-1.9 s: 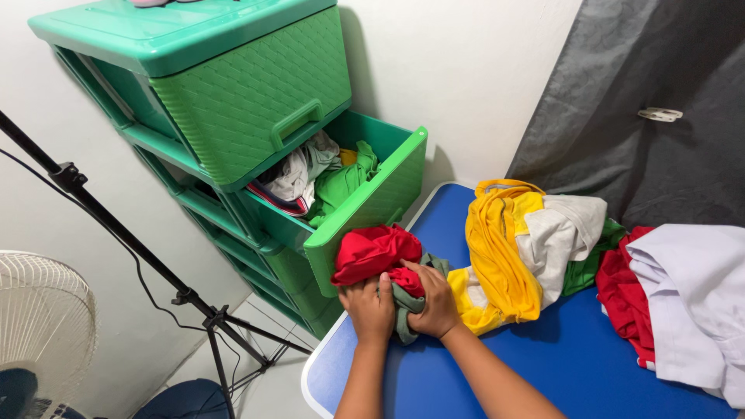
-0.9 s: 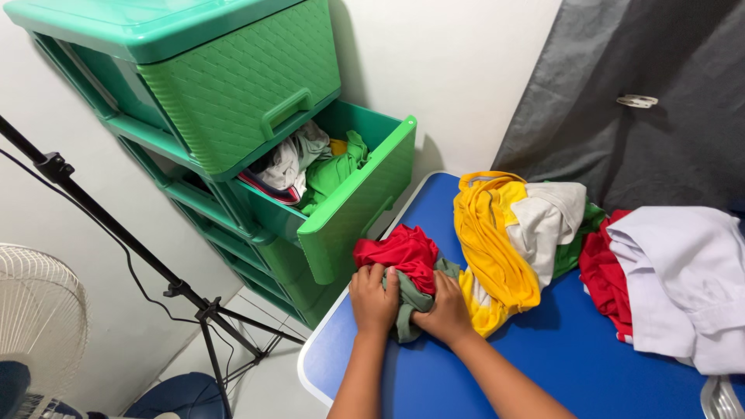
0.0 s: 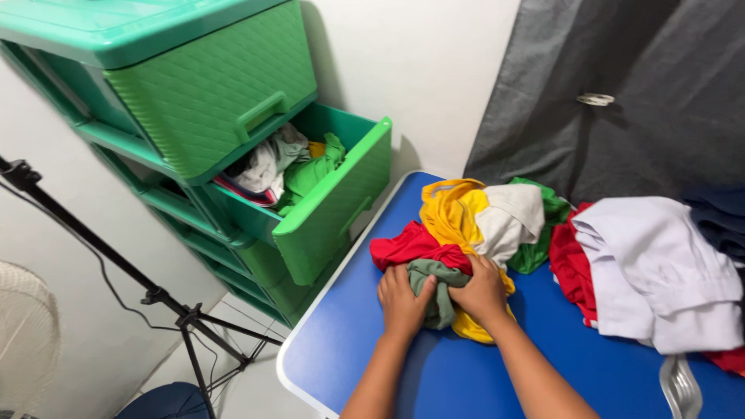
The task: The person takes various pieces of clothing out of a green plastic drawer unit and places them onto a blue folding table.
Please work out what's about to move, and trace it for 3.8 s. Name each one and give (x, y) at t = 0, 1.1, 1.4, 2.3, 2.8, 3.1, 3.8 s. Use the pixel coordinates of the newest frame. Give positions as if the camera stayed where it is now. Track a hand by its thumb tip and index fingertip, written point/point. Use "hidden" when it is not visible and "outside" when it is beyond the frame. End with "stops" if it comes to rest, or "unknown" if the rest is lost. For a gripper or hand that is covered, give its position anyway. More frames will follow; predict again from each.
red and olive clothes bundle: (426, 268) (631, 194) (622, 208) (642, 197) stops
yellow and white clothes: (475, 230) outside outside (695, 148) stops
left hand: (434, 280)/(408, 266) (655, 212)/(654, 179) (616, 231)/(614, 210) (396, 205)/(391, 179) (288, 186)/(276, 157) (288, 208)/(286, 153) (287, 205)/(302, 183)
right hand: (444, 282)/(461, 254) (688, 224)/(735, 169) (686, 223)/(730, 185) (408, 212)/(407, 173) (298, 206)/(293, 177) (295, 206)/(288, 185) (294, 206)/(289, 188)

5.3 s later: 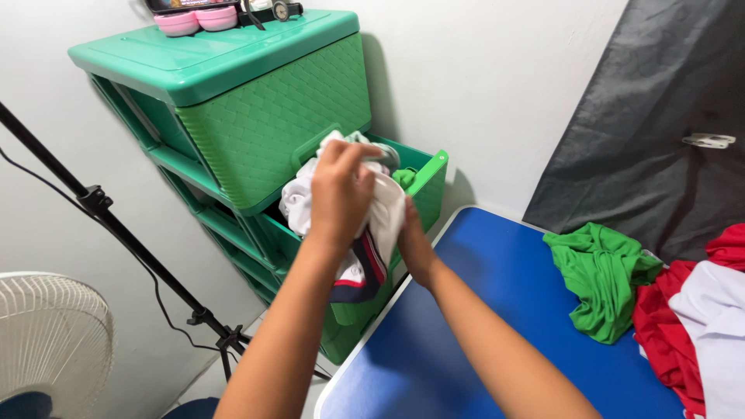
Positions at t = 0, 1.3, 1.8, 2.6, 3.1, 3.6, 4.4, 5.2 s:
white and mint clothes bundle: (346, 215) (408, 262) (399, 267) (407, 276) (418, 296) (420, 298) (429, 285) (438, 302)
left hand: (366, 170)/(376, 152) (504, 372)/(512, 370) (480, 371)/(458, 346) (465, 379)/(471, 348) (465, 362)/(456, 362) (443, 352)/(436, 328) (442, 311)/(435, 292) (476, 365)/(464, 343)
right hand: (412, 200)/(378, 193) (513, 316)/(513, 313) (482, 353)/(478, 335) (496, 362)/(483, 350) (498, 378)/(493, 360) (484, 385)/(476, 364) (480, 364)/(487, 338) (483, 375)/(492, 345)

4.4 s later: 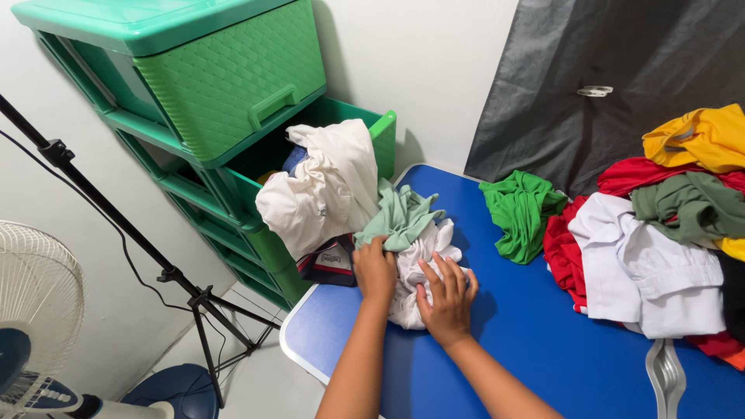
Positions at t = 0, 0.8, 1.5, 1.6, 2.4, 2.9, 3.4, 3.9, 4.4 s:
white and mint clothes bundle: (375, 223) (381, 233) (386, 243) (386, 245) (388, 240) (384, 238) (382, 239) (385, 238) (398, 244)
left hand: (390, 251)/(384, 236) (415, 285)/(405, 269) (392, 297)/(382, 304) (405, 299)/(397, 305) (384, 290)/(376, 258) (386, 288)/(374, 262) (366, 279)/(362, 279) (348, 280)/(349, 277) (387, 285)/(388, 289)
right hand: (419, 286)/(423, 261) (422, 295)/(426, 266) (437, 282)/(440, 265) (432, 294)/(429, 271) (404, 302)/(421, 291) (421, 292)/(431, 271) (430, 289)/(426, 274) (424, 287)/(437, 277) (424, 288)/(436, 278)

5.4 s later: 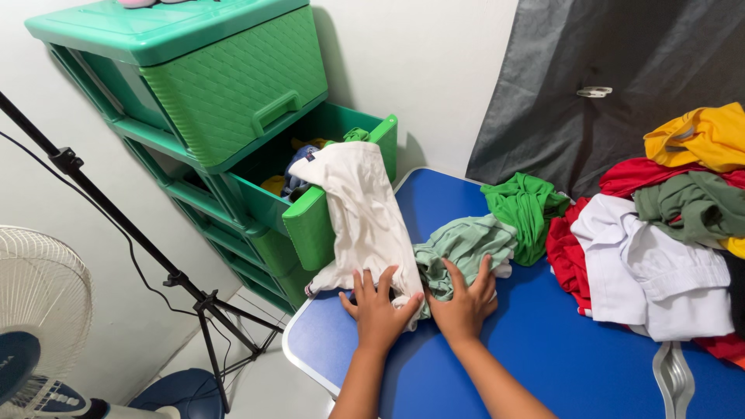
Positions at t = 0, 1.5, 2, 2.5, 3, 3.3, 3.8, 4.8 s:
white and mint clothes bundle: (410, 249) (413, 270) (416, 273) (416, 276) (416, 276) (416, 275) (414, 272) (408, 278)
left hand: (421, 300)/(393, 268) (401, 286)/(387, 287) (399, 287)/(387, 295) (393, 286)/(386, 295) (375, 286)/(378, 281) (397, 285)/(366, 264) (404, 286)/(372, 259) (404, 274)/(388, 279)
right hand: (423, 287)/(445, 261) (422, 294)/(444, 282) (423, 294)/(446, 279) (428, 288)/(442, 287) (428, 291)/(437, 274) (429, 289)/(439, 272) (413, 304)/(434, 262) (416, 328)/(434, 263)

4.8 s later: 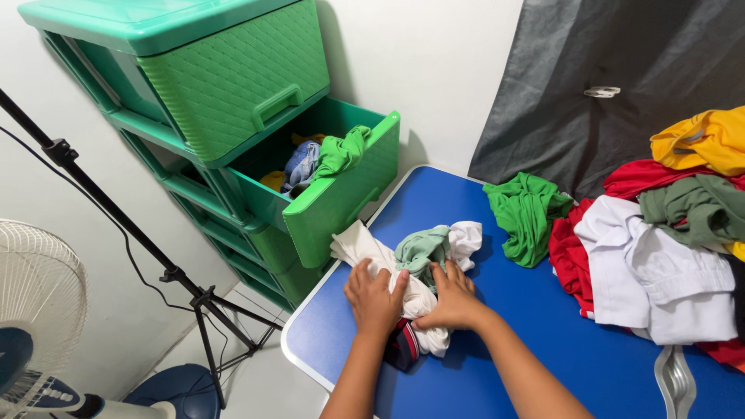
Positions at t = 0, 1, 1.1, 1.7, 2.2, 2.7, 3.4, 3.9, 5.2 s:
white and mint clothes bundle: (410, 277) (411, 276) (411, 275) (414, 278) (425, 290) (429, 295) (463, 291) (487, 289) outside
left hand: (406, 273)/(390, 278) (415, 282)/(397, 258) (415, 282)/(397, 260) (411, 280)/(387, 273) (398, 279)/(379, 287) (403, 283)/(384, 291) (430, 269)/(408, 277) (455, 265)/(432, 273) outside
right hand: (418, 328)/(436, 262) (420, 324)/(432, 265) (420, 324)/(433, 266) (419, 320)/(427, 268) (415, 317)/(448, 268) (424, 323)/(449, 284) (453, 312)/(479, 270) (477, 312)/(507, 269) outside

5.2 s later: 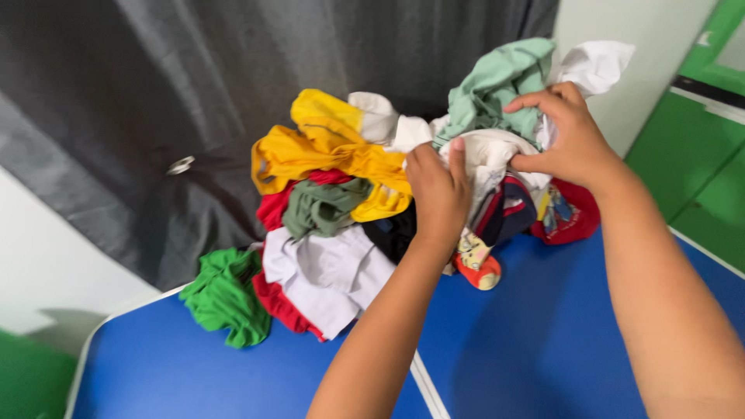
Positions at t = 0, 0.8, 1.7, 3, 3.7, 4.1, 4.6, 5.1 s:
white and mint clothes bundle: (510, 134) (504, 215) (442, 252) hidden hidden hidden hidden hidden
left hand: (460, 147)/(439, 154) (487, 228)/(475, 211) (210, 288)/(178, 270) outside outside outside outside outside
right hand: (517, 167)/(511, 114) (505, 231)/(509, 213) (229, 290)/(221, 249) outside outside outside outside outside

